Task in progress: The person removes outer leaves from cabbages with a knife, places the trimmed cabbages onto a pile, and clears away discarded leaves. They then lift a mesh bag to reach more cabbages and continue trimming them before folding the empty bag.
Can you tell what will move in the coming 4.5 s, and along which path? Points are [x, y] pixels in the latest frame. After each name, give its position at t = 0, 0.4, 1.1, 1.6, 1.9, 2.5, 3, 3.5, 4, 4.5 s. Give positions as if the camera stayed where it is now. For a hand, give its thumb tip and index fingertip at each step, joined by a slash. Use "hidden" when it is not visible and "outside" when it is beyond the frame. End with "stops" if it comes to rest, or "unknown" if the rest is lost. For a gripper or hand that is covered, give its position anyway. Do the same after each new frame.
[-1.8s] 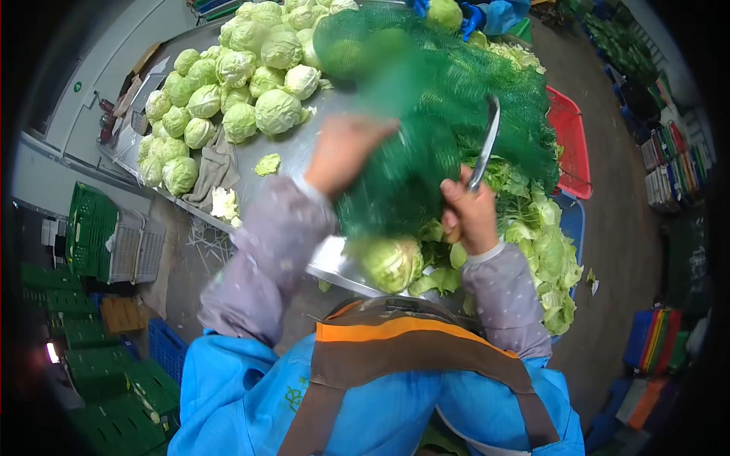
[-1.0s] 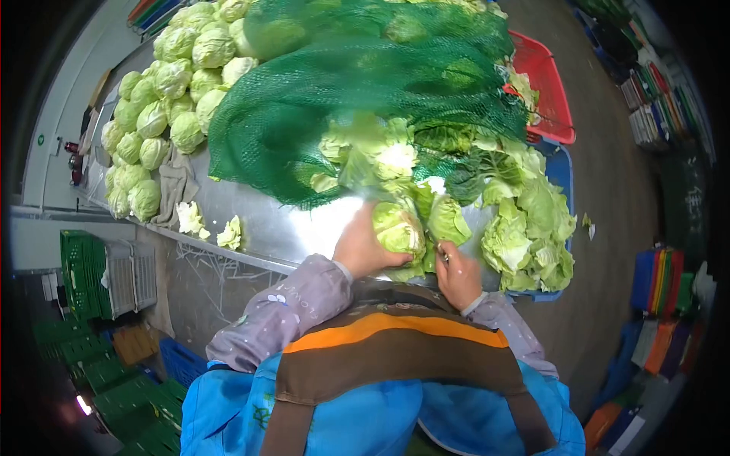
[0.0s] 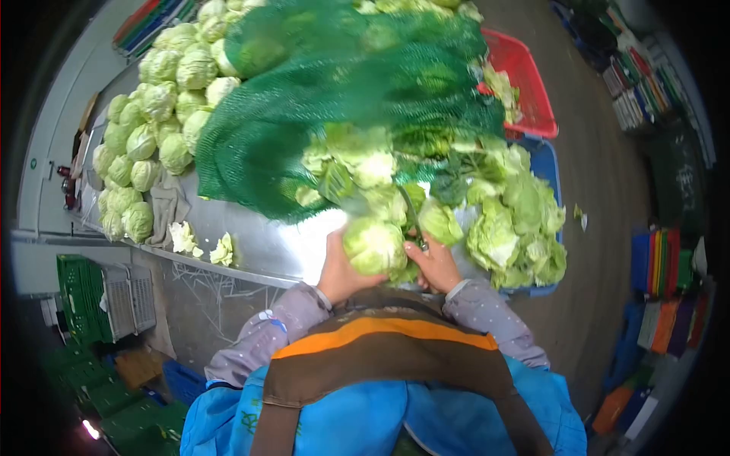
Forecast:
curved knife: [413, 219] [404, 204] [428, 196] [381, 233] [401, 197] [431, 223] [396, 199] [415, 176] [369, 219] [379, 224]
pale green cabbage: [374, 245] [391, 240] [350, 236] [372, 227] [372, 225] [371, 226] [379, 221] [352, 246] [361, 243] [372, 239]
left hand: [385, 276]/[351, 227] [397, 265]/[376, 203] [351, 242]/[321, 230] [385, 247]/[346, 199] [385, 247]/[349, 207] [378, 242]/[338, 198] [388, 240]/[351, 192] [352, 261]/[319, 239] [375, 256]/[348, 212] [391, 255]/[355, 211]
right hand: [406, 253]/[412, 243] [399, 244]/[409, 223] [409, 214]/[422, 190] [401, 245]/[403, 215] [407, 219]/[403, 215] [419, 235]/[425, 224] [393, 202]/[399, 184] [397, 185]/[415, 169] [384, 242]/[390, 208] [396, 242]/[407, 221]

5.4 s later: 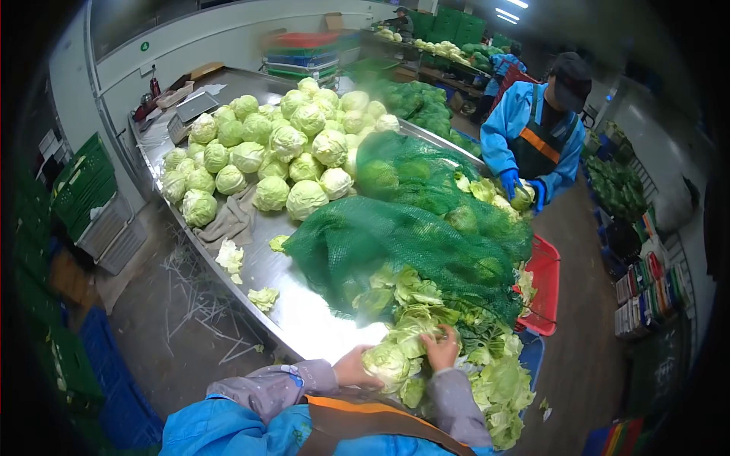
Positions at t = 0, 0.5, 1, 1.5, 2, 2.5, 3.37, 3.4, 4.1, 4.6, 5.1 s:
curved knife: [439, 334] [435, 344] [418, 361] [421, 360] [424, 360] [427, 368] [416, 375] [422, 374] [401, 333] [428, 338] [404, 370]
pale green cabbage: [386, 365] [414, 357] [428, 352] [433, 354] [423, 355] [425, 360] [392, 358] [386, 358] [405, 355] [353, 324] [419, 323]
left hand: [385, 384]/[375, 348] [345, 334]/[335, 331] [410, 382]/[401, 335] [407, 384]/[402, 332] [406, 387]/[404, 339] [407, 389]/[403, 338] [392, 369]/[366, 330] [394, 368]/[369, 328] [385, 374]/[376, 333] [302, 309]/[348, 317] [358, 370]/[357, 364]
right hand: [421, 339]/[437, 329] [406, 374]/[422, 350] [423, 378]/[435, 362] [432, 358]/[433, 357] [426, 376]/[441, 359] [420, 372]/[433, 364] [409, 379]/[421, 368] [412, 378]/[424, 366] [393, 342]/[399, 338] [417, 347]/[426, 333] [421, 325]/[391, 326]

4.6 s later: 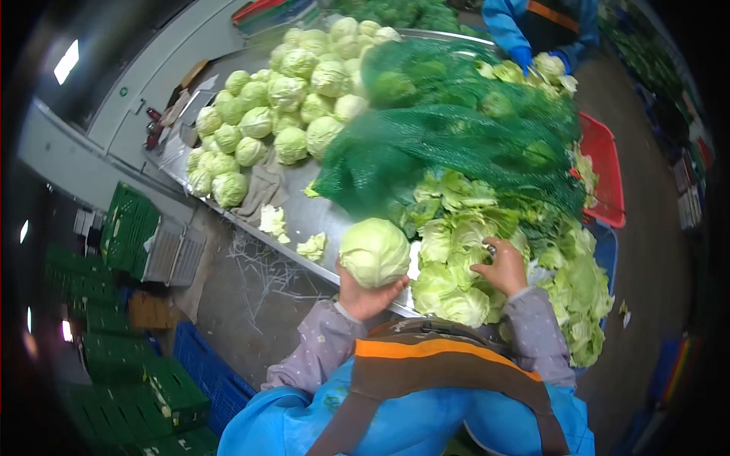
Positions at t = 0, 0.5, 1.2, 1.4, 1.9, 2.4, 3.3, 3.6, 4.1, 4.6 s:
curved knife: [488, 247] [463, 291] [394, 198] [380, 201] [389, 250] [424, 291] [504, 319] [582, 220] [570, 164] [537, 216]
green mesh bag: [439, 154] [439, 154] [439, 154] [439, 154] [439, 154] [439, 154] [457, 160] [467, 142] stops
pale green cabbage: [374, 252] [434, 234] [189, 171] [185, 162] [186, 150] [164, 160] hidden hidden hidden hidden
pale green cabbage: hidden hidden hidden hidden hidden hidden [538, 147] [538, 147] [544, 160] [508, 195]
heap of loose cabbage leaves: [462, 251] [462, 251] [462, 251] [462, 251] [462, 251] [495, 249] [515, 229] stops
left hand: [340, 248]/[391, 243] [413, 300]/[412, 293] [202, 170]/[220, 158] [184, 160]/[198, 154] [218, 161]/[214, 159] [349, 178]/[343, 157] [395, 133]/[383, 95] [486, 201]/[487, 200] [556, 153]/[530, 147] [503, 215]/[494, 162]
right hand: [478, 260]/[484, 241] [473, 234]/[439, 242] [376, 234]/[377, 231] [361, 231]/[363, 231] [383, 252]/[386, 246] [442, 299]/[433, 278] [496, 316]/[496, 310] [543, 230]/[553, 222] [558, 181]/[561, 174] [511, 231]/[505, 220]

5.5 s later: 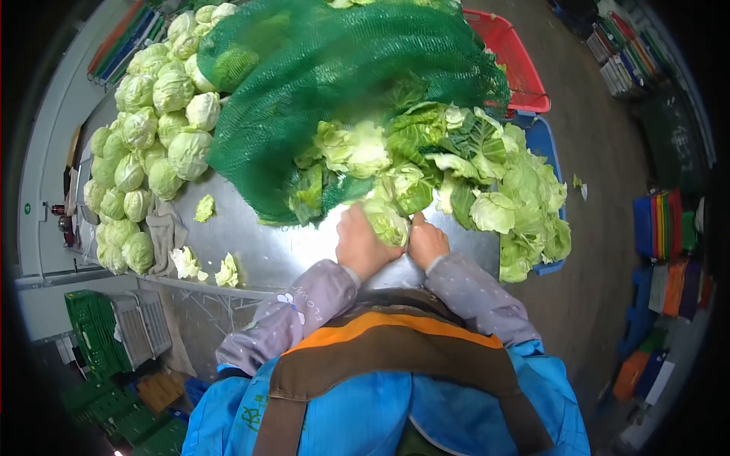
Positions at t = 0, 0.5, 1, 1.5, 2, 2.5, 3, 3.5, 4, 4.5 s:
curved knife: [409, 228] [385, 194] [379, 225] [392, 234] [402, 201] [435, 186] [405, 178] [382, 231] [390, 202] [415, 189]
pale green cabbage: [382, 226] [365, 246] [369, 236] [352, 236] [377, 231] [364, 252] [377, 234] [374, 232] [377, 234] [381, 240]
left hand: [397, 248]/[358, 205] [371, 256]/[335, 215] [384, 252]/[347, 199] [359, 257]/[326, 224] [398, 255]/[356, 211] [376, 283]/[337, 232] [390, 258]/[363, 205] [391, 257]/[350, 215] [395, 262]/[355, 211] [391, 264]/[350, 203]
right hand: [414, 234]/[419, 227] [380, 238]/[386, 208] [401, 239]/[407, 205] [376, 254]/[382, 212] [405, 228]/[409, 214] [417, 191]/[424, 188] [385, 214]/[390, 192] [399, 253]/[405, 228] [395, 233]/[403, 219] [399, 220]/[407, 211]

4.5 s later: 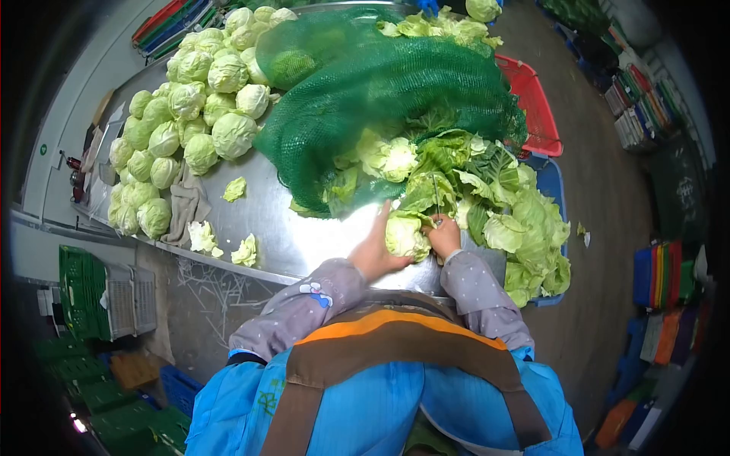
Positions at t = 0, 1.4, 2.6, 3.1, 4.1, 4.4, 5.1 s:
curved knife: [437, 203] [404, 231] [437, 201] [420, 189] [427, 239] [431, 199] [372, 180]
pale green cabbage: [407, 236] [396, 234] [362, 238] [374, 245] [404, 221] [378, 217] [230, 218]
left hand: [411, 260]/[384, 200] [408, 255]/[382, 215] [368, 256]/[347, 217] [372, 259]/[363, 217] [313, 185]/[312, 173] [330, 186]/[379, 187] [202, 217]/[232, 194]
right hand: [419, 229]/[426, 222] [422, 247]/[429, 221] [420, 230]/[441, 204] [424, 215]/[427, 213] [440, 213]/[405, 221] [427, 213]/[407, 222] [364, 218]/[364, 217]

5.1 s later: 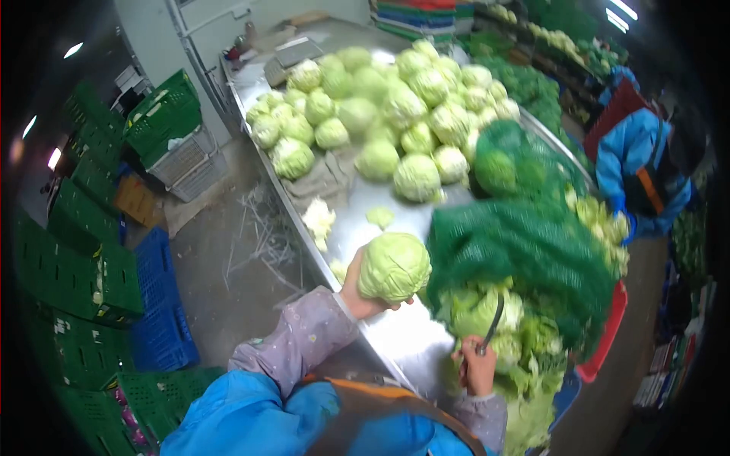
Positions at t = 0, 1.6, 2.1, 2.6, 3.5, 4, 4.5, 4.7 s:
curved knife: [493, 325] hidden [644, 344] outside hidden hidden hidden hidden
green mesh bag: [519, 256] [464, 322] [525, 233] [463, 314] [550, 306] [528, 304] [366, 273] [384, 281]
left hand: [373, 241]/[413, 251] [431, 270]/[449, 244] [505, 96]/[501, 95] [322, 126]/[352, 110] [547, 157]/[552, 154] [538, 67]/[532, 84] [467, 215]/[474, 190] [462, 271]/[472, 248]
right hand: [465, 343]/[464, 341] [527, 303]/[531, 295] [622, 336]/[621, 338] outside [630, 382]/[633, 378] unknown

